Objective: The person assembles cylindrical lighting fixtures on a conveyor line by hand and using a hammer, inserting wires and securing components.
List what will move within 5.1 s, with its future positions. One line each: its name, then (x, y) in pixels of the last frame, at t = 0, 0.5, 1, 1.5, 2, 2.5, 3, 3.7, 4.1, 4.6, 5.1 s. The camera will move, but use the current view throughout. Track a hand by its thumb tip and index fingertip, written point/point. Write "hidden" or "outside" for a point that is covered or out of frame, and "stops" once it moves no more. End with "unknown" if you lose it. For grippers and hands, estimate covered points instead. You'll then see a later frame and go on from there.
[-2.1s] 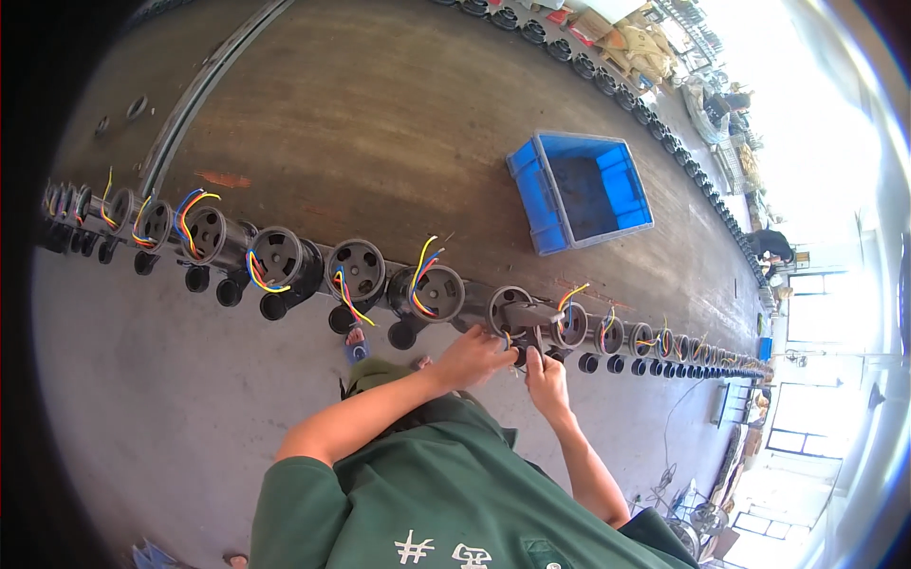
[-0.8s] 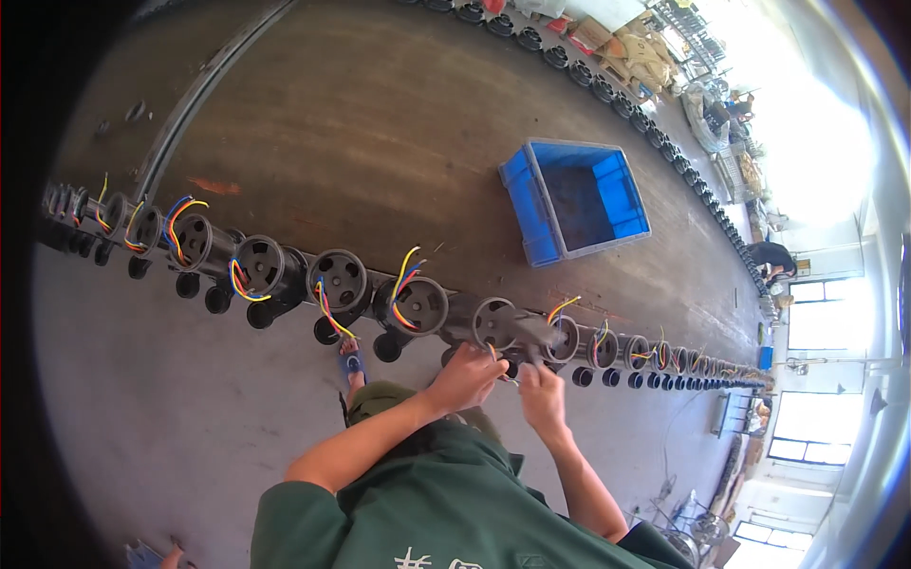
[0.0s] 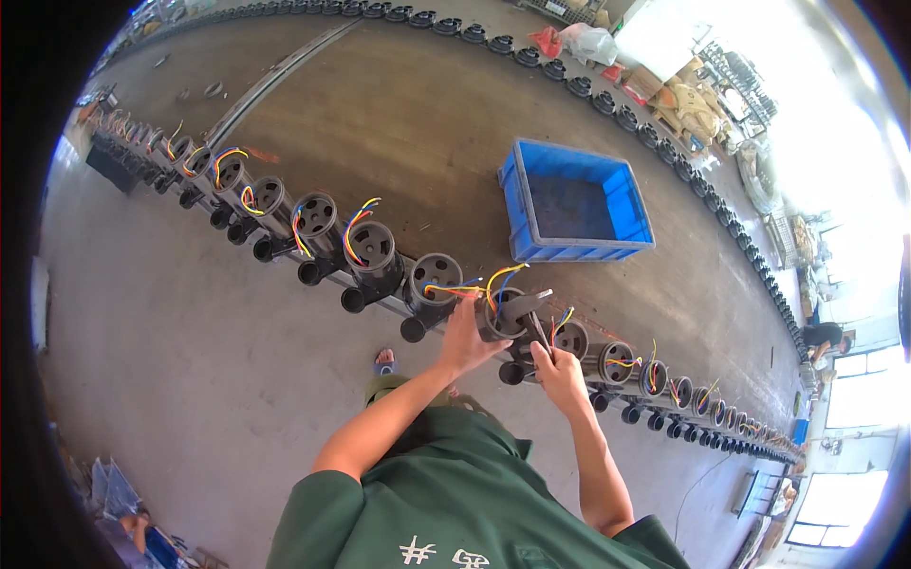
steel hammer with dark handle: (528, 307) (543, 308) (537, 318) (547, 319) (548, 323) (544, 314) (546, 312) (520, 313) (597, 345) stops
left hand: (506, 343)/(479, 293) (510, 343)/(496, 296) (509, 348)/(495, 298) (512, 347)/(494, 298) (509, 343)/(494, 300) (508, 343)/(494, 299) (506, 346)/(490, 297) (490, 334)/(471, 296) (548, 372)/(524, 333) (554, 364)/(542, 322) (553, 365)/(544, 322)
right hand: (535, 347)/(541, 368) (544, 344)/(545, 372) (539, 358)/(538, 387) (550, 357)/(544, 387) (552, 359)/(540, 389) (543, 352)/(533, 379) (546, 350)/(538, 381) (522, 361)/(517, 383) (599, 387)/(592, 397) (604, 373)/(599, 396) (604, 373)/(599, 398)

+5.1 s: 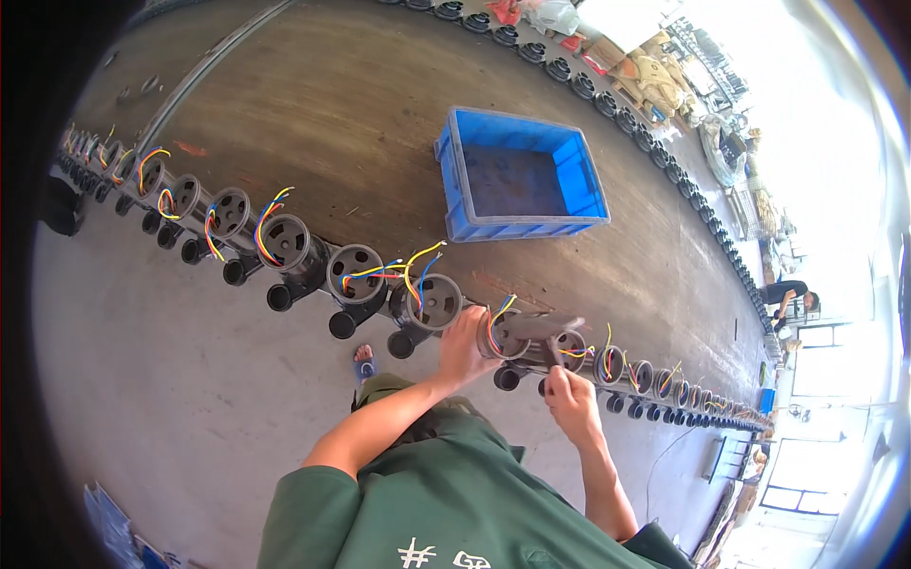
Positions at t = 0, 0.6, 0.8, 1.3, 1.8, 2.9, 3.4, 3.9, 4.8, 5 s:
steel hammer with dark handle: (545, 329) (567, 330) (518, 337) (632, 352) (572, 354) (566, 350) (560, 352) (638, 369) (613, 369) (623, 359)
left hand: (499, 354)/(486, 309) (497, 354)/(485, 310) (499, 355)/(482, 309) (537, 389)/(528, 362) (545, 389)/(550, 377) (535, 391)/(541, 388) (522, 388)/(534, 383) (545, 423)/(560, 405) (585, 380)/(584, 341) (585, 378)/(583, 342)
right hand: (553, 368)/(549, 394) (554, 370)/(545, 396) (521, 369)/(524, 389) (621, 391)/(604, 414) (575, 391)/(570, 409) (567, 383)/(563, 400) (562, 383)/(554, 394) (630, 398)/(617, 414) (615, 393)/(604, 411) (625, 389)/(615, 410)

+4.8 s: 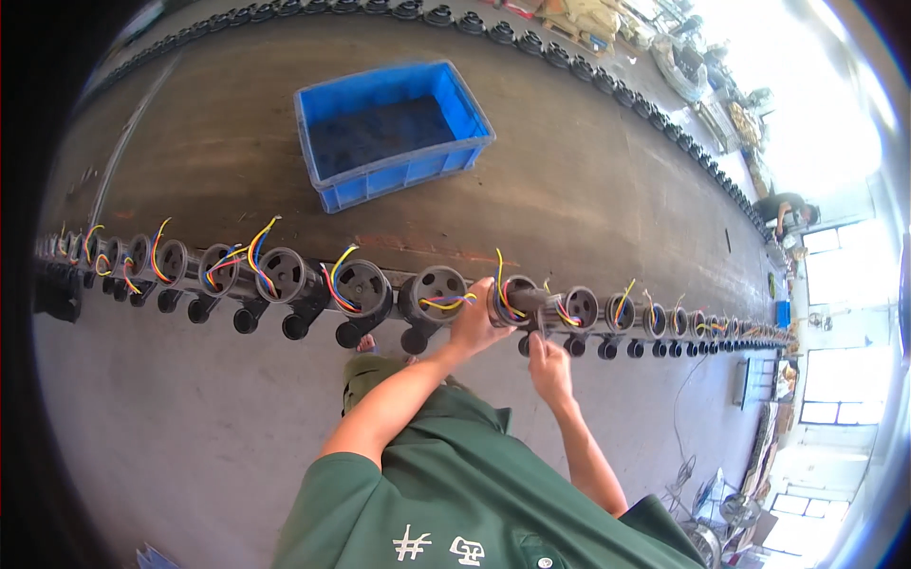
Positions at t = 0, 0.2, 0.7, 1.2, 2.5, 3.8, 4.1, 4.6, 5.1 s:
steel hammer with dark handle: (534, 303) (541, 288) (546, 288) (549, 292) (567, 338) (589, 301) (616, 287) (642, 291) (644, 295)
round gray end cap with holes: (441, 292) (441, 292) (441, 292) (441, 292) (423, 268) (458, 189) stops
left hand: (513, 324)/(493, 279) (512, 322)/(493, 280) (511, 330)/(495, 288) (511, 322)/(496, 283) (443, 293)/(463, 240) (572, 337)/(547, 298) (560, 327)/(542, 296) stops
right hand: (542, 333)/(538, 357) (551, 325)/(548, 354) (557, 329)/(555, 359) (555, 327)/(548, 357) (540, 364)/(527, 392) (596, 336)/(595, 345) (622, 324)/(623, 346) stops

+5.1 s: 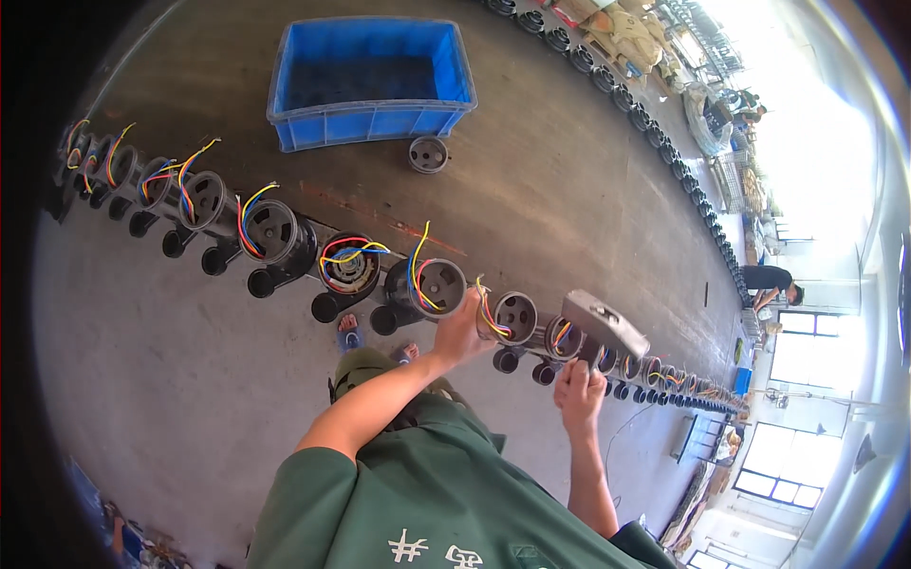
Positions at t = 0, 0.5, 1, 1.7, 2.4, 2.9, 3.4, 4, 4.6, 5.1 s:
steel hammer with dark handle: (602, 327) (588, 333) (522, 324) (601, 362) (525, 317) (621, 353) (618, 338) (571, 341) (575, 331) (608, 354)
left hand: (497, 338)/(486, 294) (500, 337)/(484, 290) (492, 334)/(487, 295) (479, 324)/(461, 300) (475, 358)/(462, 350) (508, 365)/(495, 327) (545, 352)/(541, 306) (545, 350)/(541, 307) (543, 350)/(544, 310) (559, 384)/(547, 355)
right hand: (570, 358)/(557, 383) (553, 361)/(544, 386) (521, 357)/(517, 378) (588, 392)/(582, 394) (529, 363)/(526, 368) (595, 381)/(589, 385) (594, 375)/(588, 389) (570, 368)/(564, 386) (570, 368)/(564, 388) (601, 383)/(592, 401)

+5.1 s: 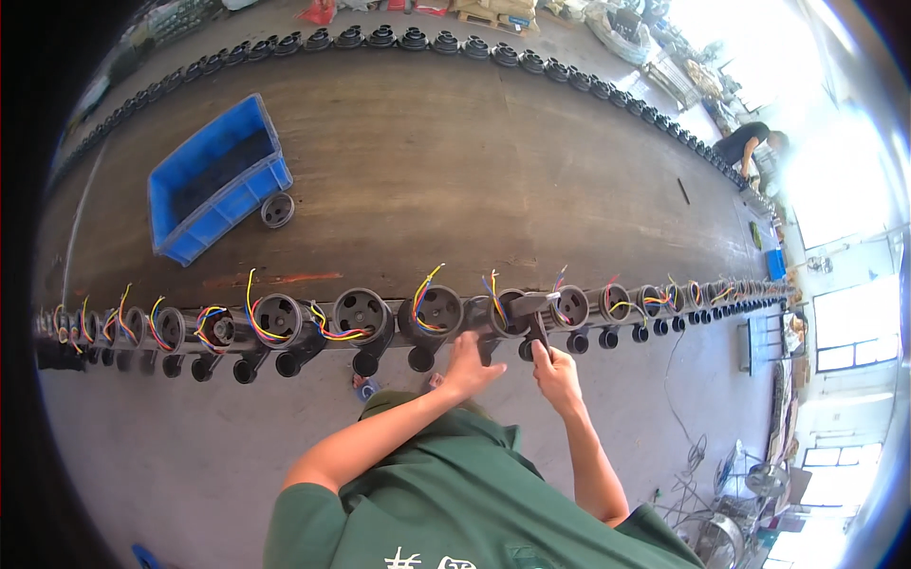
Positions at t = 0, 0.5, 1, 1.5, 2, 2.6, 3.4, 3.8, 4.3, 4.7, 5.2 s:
steel hammer with dark handle: (532, 306) (536, 307) (536, 301) (533, 301) (542, 299) (575, 308) (617, 273) (602, 284) (611, 281) (605, 289) (650, 287)
left hand: (500, 361)/(475, 336) (513, 336)/(491, 294) (513, 338)/(493, 302) (512, 337)/(493, 302) (512, 337)/(494, 303) (512, 358)/(491, 345) (563, 322)/(543, 295) (563, 325)/(539, 294) (561, 327)/(539, 295) (553, 323)/(529, 309) (629, 313)/(621, 304)
right hand: (536, 343)/(540, 367) (542, 342)/(546, 367) (540, 341)/(546, 365) (542, 338)/(549, 363) (548, 337)/(549, 363) (571, 345)/(571, 359) (617, 317)/(619, 338) (614, 317)/(612, 341) (612, 317)/(611, 343) (617, 325)/(622, 341) (656, 322)/(651, 341)

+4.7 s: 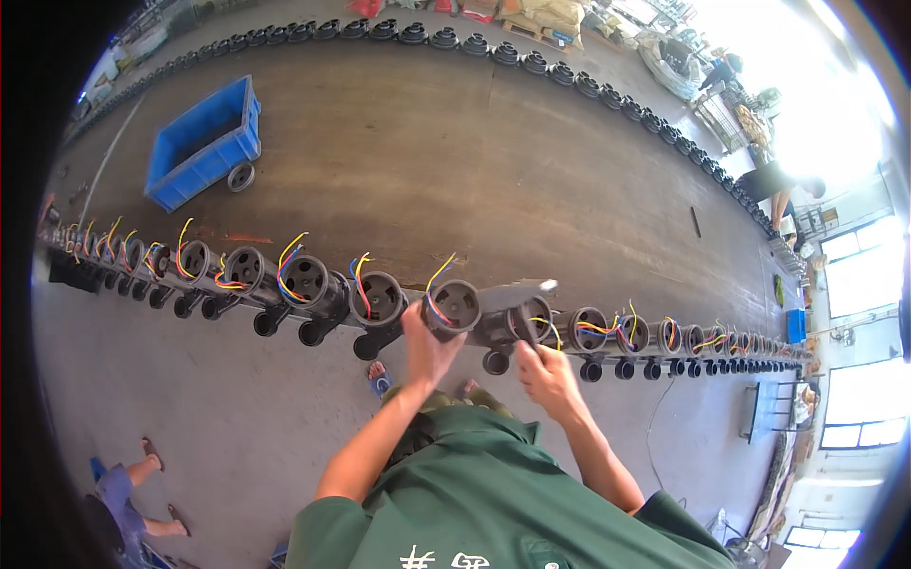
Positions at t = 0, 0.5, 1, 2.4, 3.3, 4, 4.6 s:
steel hammer with dark handle: (514, 299) (585, 309) (558, 322) (555, 310) (551, 310) (638, 340) (591, 330)
left hand: (460, 331)/(429, 308) (556, 339)/(549, 326) (498, 353)/(504, 345) (515, 370)/(514, 363) (514, 368)/(514, 361) (579, 385)/(568, 370) (563, 376)/(556, 370)
right hand: (520, 346)/(528, 370) (583, 355)/(575, 379) (561, 368)/(561, 391) (567, 351)/(568, 378) (564, 351)/(566, 377) (619, 370)/(618, 382) (593, 371)/(597, 379)

